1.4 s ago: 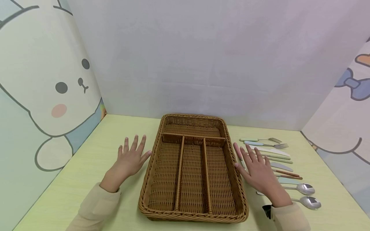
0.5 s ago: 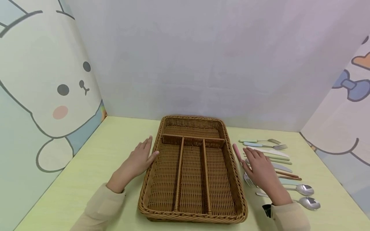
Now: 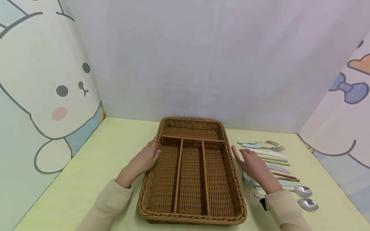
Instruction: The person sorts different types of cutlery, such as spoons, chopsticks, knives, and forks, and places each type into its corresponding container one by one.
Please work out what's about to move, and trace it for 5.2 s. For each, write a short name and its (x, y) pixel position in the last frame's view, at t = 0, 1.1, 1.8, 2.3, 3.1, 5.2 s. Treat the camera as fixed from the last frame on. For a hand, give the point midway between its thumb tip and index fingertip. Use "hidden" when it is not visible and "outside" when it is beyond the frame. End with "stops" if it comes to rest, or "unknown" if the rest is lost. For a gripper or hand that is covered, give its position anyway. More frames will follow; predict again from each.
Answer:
pink-handled fork: (241, 165) (240, 166) (240, 166) (244, 162) (234, 160) (219, 176)
right hand: (241, 158) (235, 157) (235, 156) (240, 154) (228, 150) (215, 173)

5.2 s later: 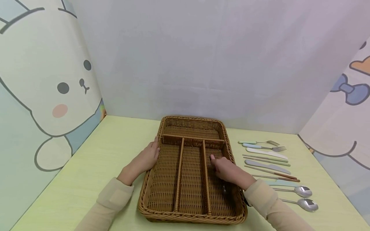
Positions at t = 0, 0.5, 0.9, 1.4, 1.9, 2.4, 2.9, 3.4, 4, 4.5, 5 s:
gray table knife: (268, 166) (268, 166) (268, 166) (268, 166) (268, 166) (268, 166) (267, 167) (267, 167) (269, 166) (268, 163) (261, 158)
right hand: (216, 172) (215, 166) (219, 159) (234, 153) (247, 158) (253, 164) (256, 166) (255, 167) (258, 164) (257, 161) (250, 159)

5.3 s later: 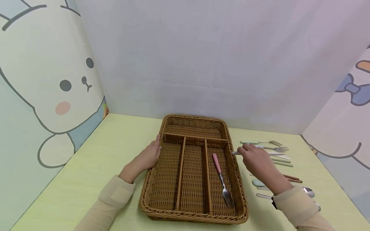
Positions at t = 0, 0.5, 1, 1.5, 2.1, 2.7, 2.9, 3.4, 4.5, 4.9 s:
gray table knife: (258, 154) (235, 149) (213, 153) (200, 164) (199, 175) (198, 178) stops
right hand: (245, 156) (227, 156) (203, 169) (197, 188) (197, 196) (200, 192) (200, 185) (212, 166) (258, 166) (266, 173)

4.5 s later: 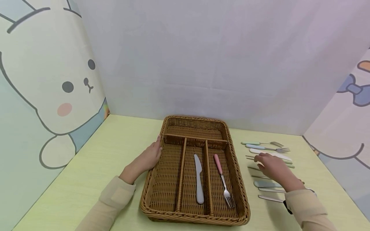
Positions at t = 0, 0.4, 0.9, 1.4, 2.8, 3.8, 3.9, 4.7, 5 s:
brown-handled metal chopstick: (274, 173) (274, 173) (274, 173) (276, 173) (253, 146) (219, 132) (216, 132) (202, 134) (201, 136)
right hand: (259, 167) (267, 174) (272, 174) (270, 173) (248, 146) (212, 132) (209, 132) (197, 134) (197, 135)

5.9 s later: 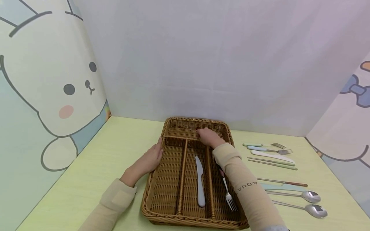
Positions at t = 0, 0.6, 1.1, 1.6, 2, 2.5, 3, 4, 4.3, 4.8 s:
green-handled metal chopstick: (271, 161) (271, 161) (271, 161) (271, 161) (271, 161) (271, 161) (267, 161) (268, 159) (267, 156) (260, 148)
right hand: (199, 138) (208, 131) (229, 132) (248, 144) (260, 157) (266, 164) (267, 164) (262, 158) (258, 154) (253, 146)

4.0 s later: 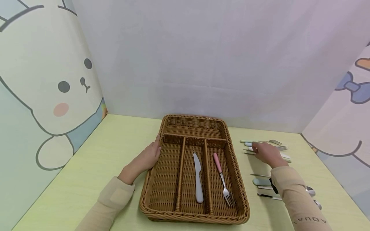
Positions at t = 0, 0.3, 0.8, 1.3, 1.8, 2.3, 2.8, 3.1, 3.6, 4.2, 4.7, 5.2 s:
green-handled metal chopstick: (267, 155) (266, 152) (260, 144) (250, 138) (237, 133) (224, 129) (214, 129) (208, 129) (204, 132) (204, 134) hidden hidden
right hand: (259, 155) (256, 151) (250, 143) (241, 136) (224, 133) (212, 130) (202, 130) (196, 131) (192, 133) (194, 135) (194, 135) (198, 131)

